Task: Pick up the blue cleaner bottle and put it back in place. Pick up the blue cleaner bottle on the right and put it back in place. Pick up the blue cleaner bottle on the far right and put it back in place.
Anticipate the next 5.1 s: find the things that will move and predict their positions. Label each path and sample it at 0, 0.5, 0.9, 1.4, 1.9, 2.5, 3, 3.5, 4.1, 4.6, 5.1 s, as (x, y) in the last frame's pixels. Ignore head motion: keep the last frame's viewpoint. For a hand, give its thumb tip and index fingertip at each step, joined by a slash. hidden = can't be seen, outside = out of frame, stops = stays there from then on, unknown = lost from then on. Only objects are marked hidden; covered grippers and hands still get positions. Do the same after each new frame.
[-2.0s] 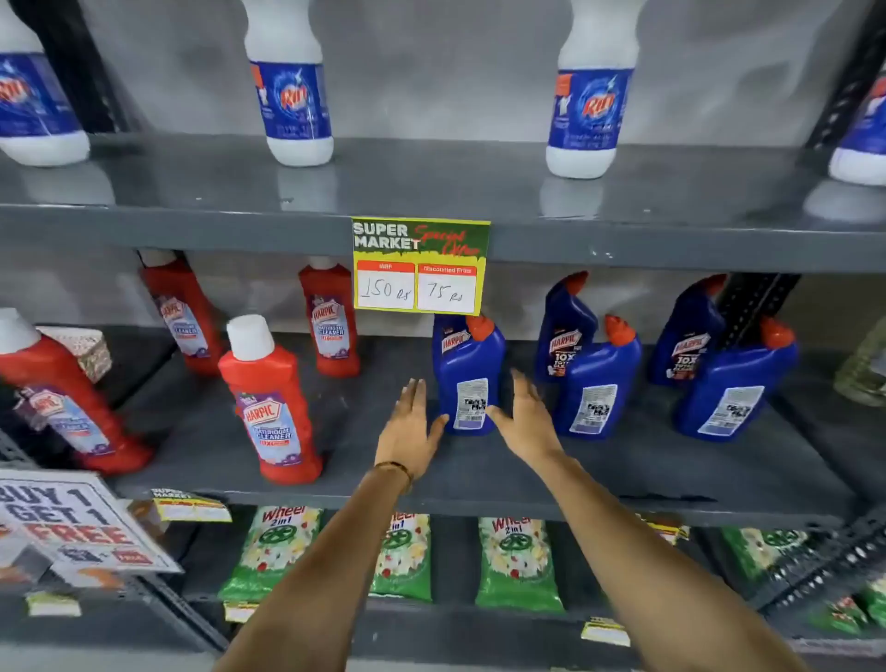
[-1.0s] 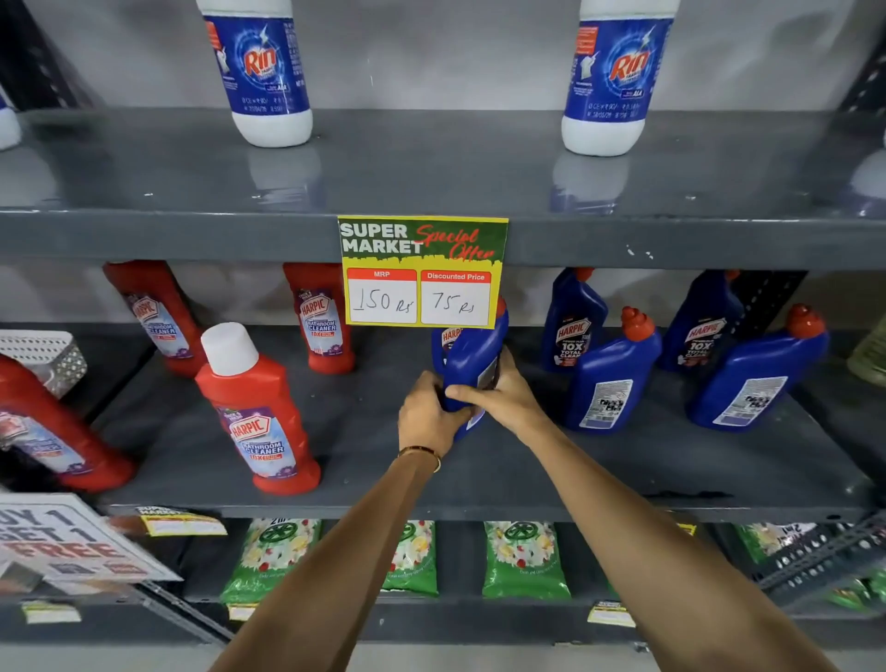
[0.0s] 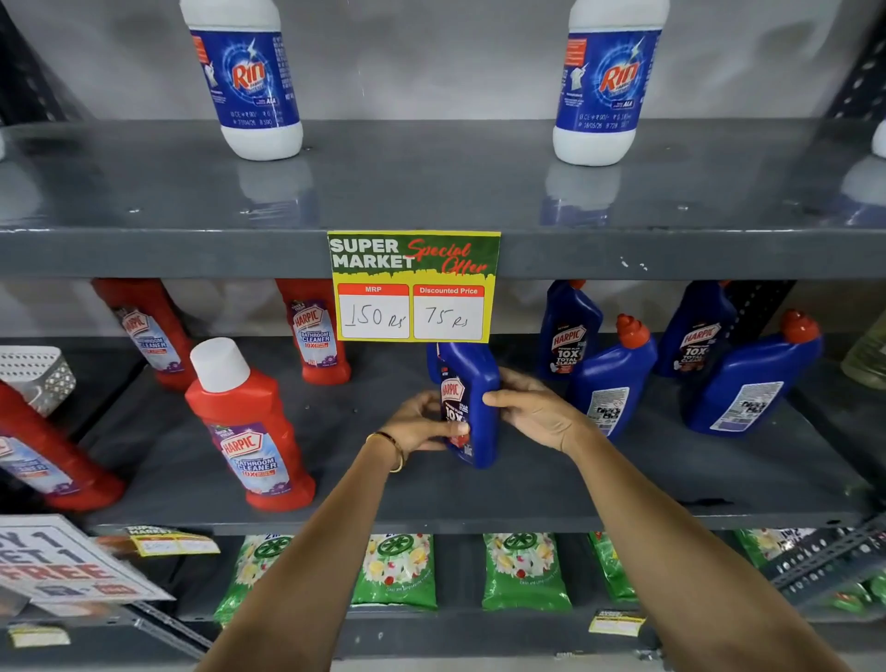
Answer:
blue Harpic cleaner bottle: (471, 398) (455, 394) (455, 396) (452, 389) stops
blue Harpic cleaner bottle: (611, 380) (611, 380) (611, 380) (611, 380) (615, 383) (634, 386) (627, 378) (603, 386) stops
left hand: (468, 430)/(458, 402) (464, 430)/(431, 408) (478, 456)/(447, 449) (575, 435)/(545, 403) (602, 430)/(574, 403) (606, 435)/(590, 406) (630, 427)/(596, 403) (626, 432)/(569, 412) (648, 456)/(623, 457) (737, 425)/(695, 383) (759, 417)/(726, 396)
right hand: (480, 403)/(466, 372) (480, 401)/(472, 367) (519, 418)/(527, 399) (622, 415)/(642, 400) (624, 409)/(623, 386) (627, 414)/(609, 378) (645, 401)/(616, 368) (627, 404)/(610, 367) (697, 429)/(696, 416) (757, 412)/(771, 390) (764, 399)/(756, 371)

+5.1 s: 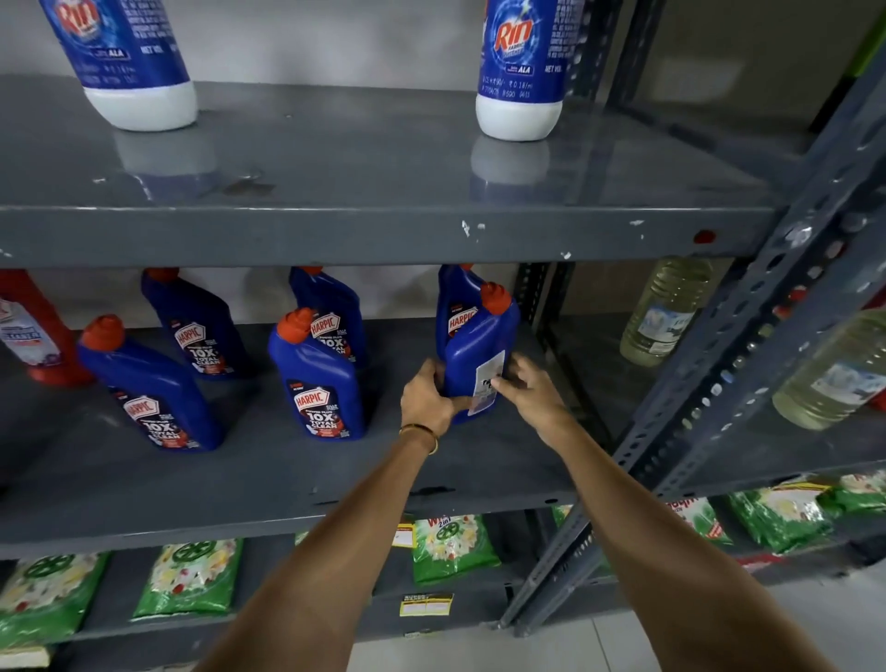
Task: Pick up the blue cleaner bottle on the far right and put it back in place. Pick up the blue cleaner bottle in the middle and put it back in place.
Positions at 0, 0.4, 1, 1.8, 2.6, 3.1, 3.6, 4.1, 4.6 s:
blue Harpic cleaner bottle: (479, 355) (487, 362) (470, 356) (479, 362) (489, 389) (497, 419) stops
left hand: (479, 402)/(452, 382) (480, 417)/(467, 393) (475, 413)/(457, 392) (469, 417)/(445, 397) (472, 443)/(458, 426) (478, 477)/(462, 456) (473, 483)/(454, 460) (317, 498)/(301, 478) (285, 444)/(271, 427)
right hand: (485, 384)/(491, 355) (469, 393)/(477, 351) (486, 376)/(477, 353) (505, 409)/(501, 382) (502, 434)/(502, 422) (511, 469)/(512, 453) (516, 474)/(528, 452) (431, 504)/(453, 491) (342, 441)/(372, 418)

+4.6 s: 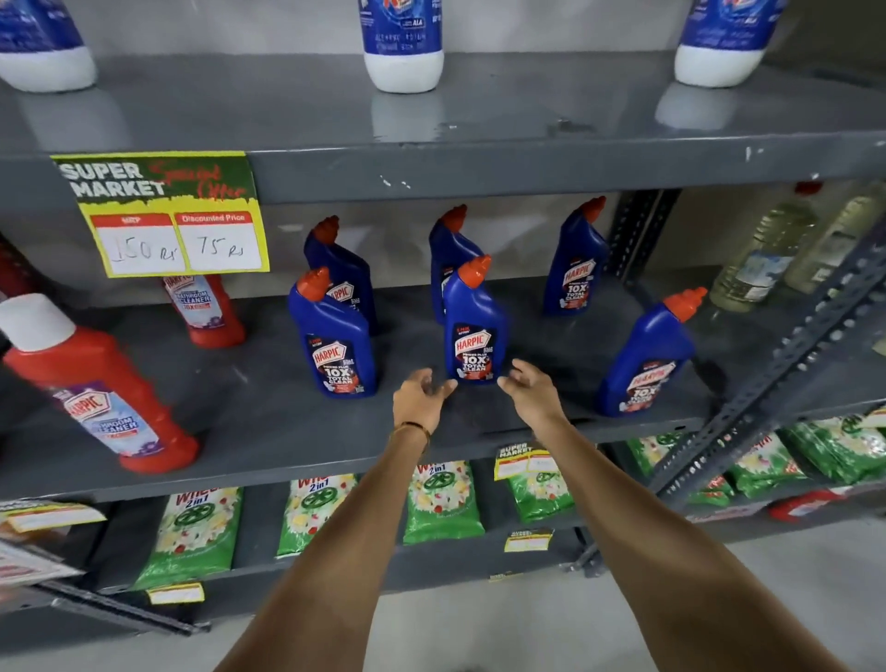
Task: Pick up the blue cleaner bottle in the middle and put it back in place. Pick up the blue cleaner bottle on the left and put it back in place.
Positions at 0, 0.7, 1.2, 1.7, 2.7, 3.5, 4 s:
blue Harpic cleaner bottle: (332, 337) (332, 337) (332, 337) (332, 337) (332, 337) (332, 358) (330, 384)
blue Harpic cleaner bottle: (475, 326) (478, 336) (491, 366) stops
left hand: (455, 380)/(429, 370) (466, 383)/(447, 373) (475, 412)/(455, 404) (468, 418)/(447, 405) (302, 405)/(289, 393) (317, 399)/(305, 385) (313, 426)/(303, 412)
right hand: (499, 377)/(514, 360) (497, 369)/(495, 352) (508, 400)/(501, 387) (509, 406)/(505, 389) (365, 399)/(386, 383) (361, 392)/(367, 377) (360, 418)/(361, 406)

